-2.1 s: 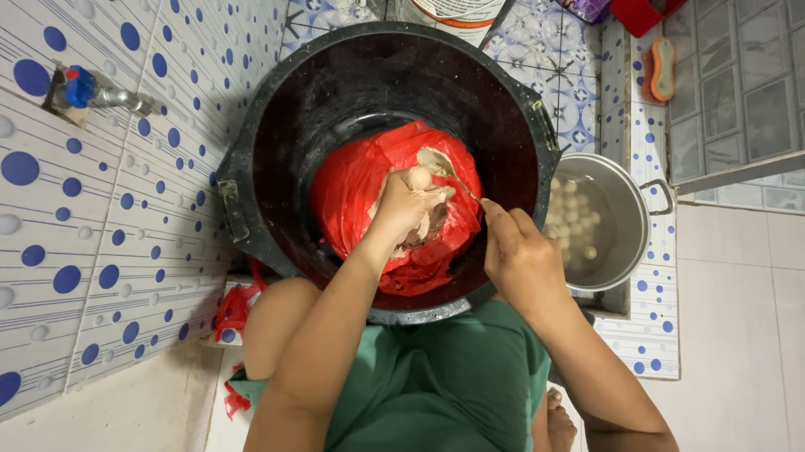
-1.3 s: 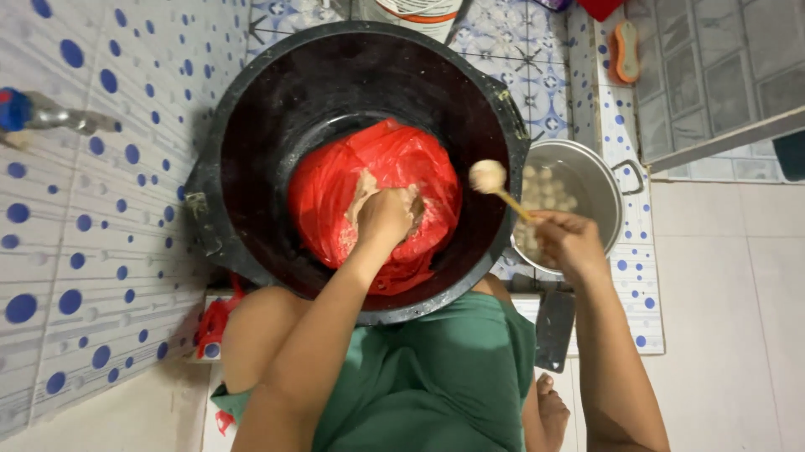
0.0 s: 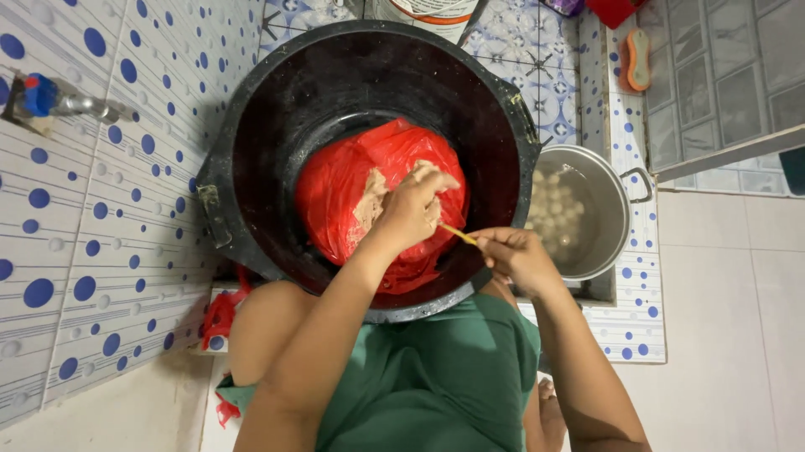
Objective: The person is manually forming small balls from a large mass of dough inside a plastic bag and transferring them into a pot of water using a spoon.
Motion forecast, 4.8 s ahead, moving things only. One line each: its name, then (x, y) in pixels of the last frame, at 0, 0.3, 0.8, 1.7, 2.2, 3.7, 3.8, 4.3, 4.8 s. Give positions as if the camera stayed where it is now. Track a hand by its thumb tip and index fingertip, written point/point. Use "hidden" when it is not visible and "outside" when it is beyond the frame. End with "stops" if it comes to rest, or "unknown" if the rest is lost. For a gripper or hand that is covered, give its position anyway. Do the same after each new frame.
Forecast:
gold spoon: (453, 231) (456, 222) (452, 190) (440, 213) (476, 203) (450, 183) stops
handful of beige dough: (429, 188) (428, 188) (405, 181) (410, 190) (412, 193) (411, 182) (414, 186) (415, 186) (421, 198)
left hand: (436, 203)/(452, 188) (448, 184)/(443, 190) (415, 178)/(408, 172) (412, 155)/(423, 172) (439, 184)/(423, 189) (442, 183)/(432, 176) (439, 189)/(430, 184) (434, 167)/(426, 189) (442, 193)/(429, 200)
right hand: (481, 242)/(472, 236) (486, 235)/(476, 230) (487, 231)/(479, 217) (479, 250)/(470, 234) (499, 247)/(498, 227) (468, 219)/(465, 203) stops

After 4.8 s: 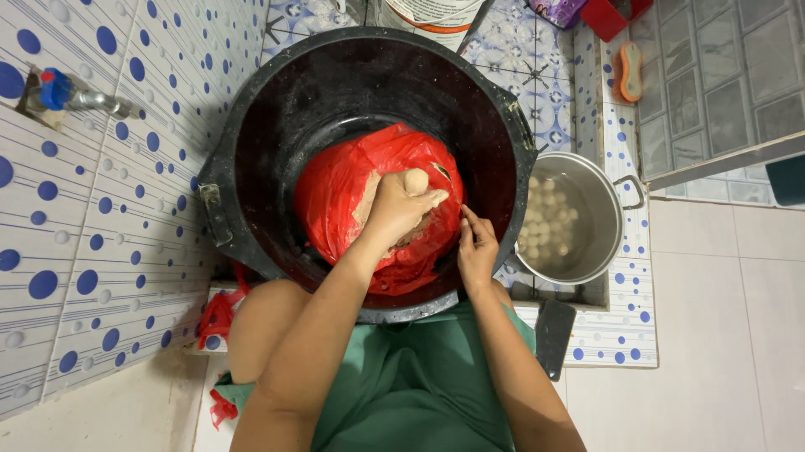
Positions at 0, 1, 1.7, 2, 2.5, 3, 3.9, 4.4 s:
gold spoon: (450, 185) (490, 160) (460, 173) (479, 166) (458, 179) (451, 209) (558, 225) (467, 180)
handful of beige dough: (424, 198) (421, 184) (425, 205) (421, 198) (425, 205) (413, 209) (424, 204) (381, 195)
small dough ball: (415, 181) hidden (419, 185) (419, 185) (420, 184) (428, 197) hidden hidden
left hand: (444, 193)/(431, 200) (443, 170)/(430, 192) (458, 198)/(441, 204) (436, 168)/(438, 197) (457, 198)/(439, 203) (423, 202)/(423, 207) (422, 206)/(423, 208) (399, 212)/(389, 200)
right hand: (468, 220)/(466, 204) (510, 204)/(505, 190) (504, 219)/(492, 204) (520, 216)/(506, 199) (500, 224)/(487, 209) (490, 234)/(479, 225) (570, 249)/(568, 240) (490, 212)/(483, 201)

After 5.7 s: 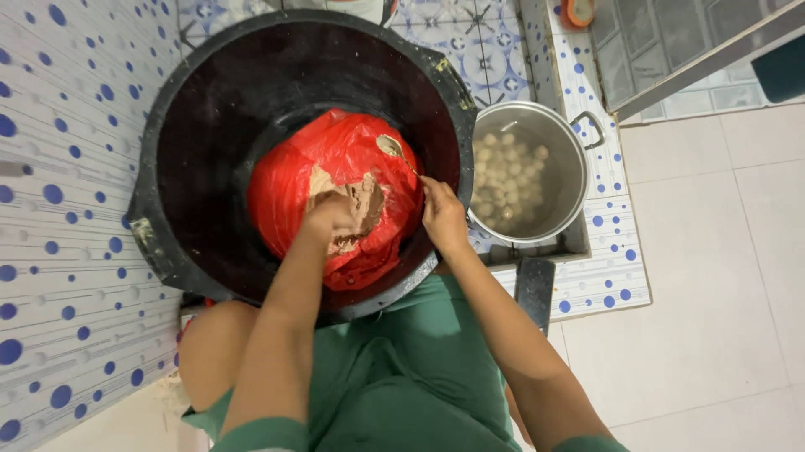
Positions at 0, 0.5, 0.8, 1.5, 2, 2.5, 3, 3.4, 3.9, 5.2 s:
gold spoon: (402, 158) (400, 165) (401, 163) (400, 162) (399, 160) (399, 161) (400, 161) (399, 161) (397, 151) (453, 173)
handful of beige dough: (341, 207) (316, 183) (308, 202) (320, 214) (332, 214) (334, 216) (321, 215) (331, 218) (324, 212) (344, 194)
small dough ball: hidden hidden hidden hidden (309, 179) (317, 182) (311, 184) (307, 185) (312, 183) (432, 149)
left hand: (354, 236)/(342, 218) (315, 161)/(309, 156) (309, 164)/(304, 181) (327, 170)/(323, 188) (352, 182)/(331, 200) (355, 189)/(343, 183) (328, 171)/(332, 186) (350, 191)/(336, 196) (351, 190)/(335, 167) (350, 194)/(352, 192)
right hand: (428, 190)/(419, 177) (426, 193)/(418, 182) (427, 192)/(419, 182) (429, 191)/(420, 181) (427, 189)/(419, 181) (429, 190)/(419, 181) (429, 190)/(420, 181) (428, 189)/(419, 181) (431, 183)/(422, 172) (484, 200)/(479, 196)

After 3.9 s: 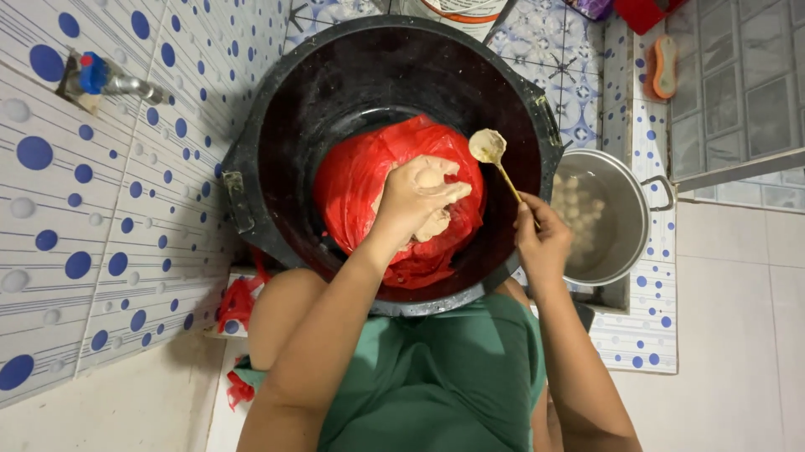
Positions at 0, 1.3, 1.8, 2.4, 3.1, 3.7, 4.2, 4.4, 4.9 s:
gold spoon: (501, 168) (543, 202) (583, 225) (465, 228) (466, 213) (465, 192) (473, 197) stops
handful of beige dough: (433, 208) (429, 197) (436, 197) (437, 205) (416, 156) (429, 178) (444, 201) (442, 202) (438, 198)
small dough ball: (429, 178) (528, 175) hidden hidden hidden hidden hidden hidden hidden
left hand: (467, 194)/(453, 169) (437, 198)/(436, 196) (440, 196)/(439, 198) (458, 165)/(435, 170) (438, 144)/(430, 141) (441, 139)/(444, 167) (470, 192)/(459, 190) (471, 187)/(452, 193) (467, 186)/(461, 180)
right hand: (526, 206)/(519, 194) (569, 235)/(563, 229) (594, 247)/(592, 240) (489, 246)/(481, 239) (498, 234)/(488, 227) (487, 222)/(478, 209) stops

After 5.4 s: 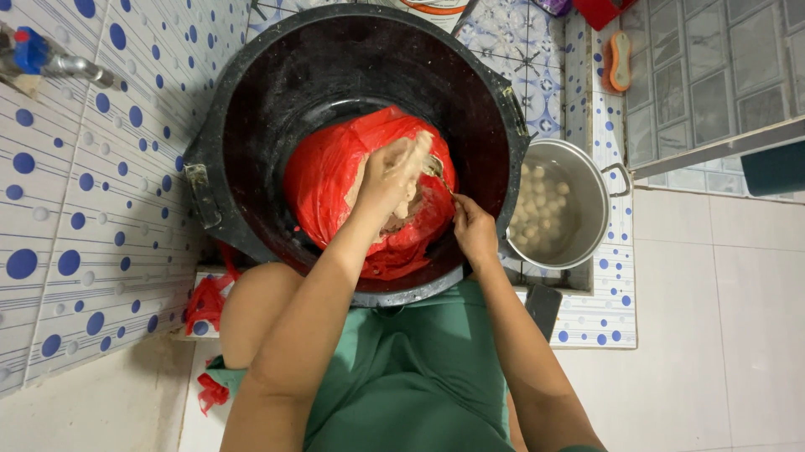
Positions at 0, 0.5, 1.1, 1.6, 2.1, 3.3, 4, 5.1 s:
gold spoon: (441, 178) (440, 177) (444, 183) (446, 180) (479, 146) (546, 195) (560, 174) (444, 206)
handful of beige dough: (410, 180) (409, 185) (413, 179) (413, 176) (415, 185) (408, 189) (414, 179) (391, 158)
small dough ball: (406, 157) (402, 156) (408, 158) (405, 150) (414, 160) (537, 174) hidden hidden
left hand: (428, 143)/(421, 160) (429, 166)/(420, 178) (440, 169)/(432, 153) (430, 142)/(420, 165) (446, 175)/(434, 166) (411, 187)/(413, 185) (422, 178)/(417, 182) (408, 134)/(399, 136)
right hand: (460, 206)/(453, 195) (460, 206)/(452, 196) (460, 207)/(453, 196) (463, 205)/(456, 194) (505, 188)/(497, 173) (556, 219)/(554, 215) (566, 205)/(561, 198) (472, 224)/(462, 217)

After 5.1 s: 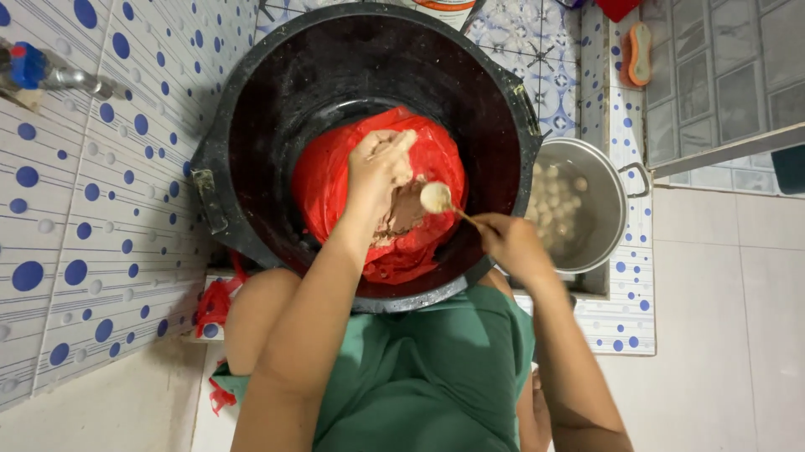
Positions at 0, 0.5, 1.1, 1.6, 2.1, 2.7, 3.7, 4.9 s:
gold spoon: (452, 208) (453, 184) (453, 186) (454, 190) (457, 193) (454, 189) (452, 185) (458, 167)
handful of beige dough: (396, 161) (424, 164) (426, 192) (425, 176) (428, 184) (428, 188) (429, 190) (427, 198)
small dough ball: hidden (412, 145) (415, 161) (417, 160) (418, 159) (422, 164) stops
left hand: (413, 136)/(404, 137) (441, 149)/(409, 164) (444, 178)/(434, 176) (450, 166)/(441, 163) (455, 168)/(428, 176) (450, 177)/(441, 169) (442, 178)/(434, 176) (450, 182)/(429, 180)
right hand: (480, 227)/(470, 220) (471, 210)/(465, 199) (472, 208)/(466, 199) (472, 208)/(466, 199) (471, 208)/(466, 199) (472, 208)/(466, 199) (471, 209)/(466, 199) (490, 209)/(480, 194)

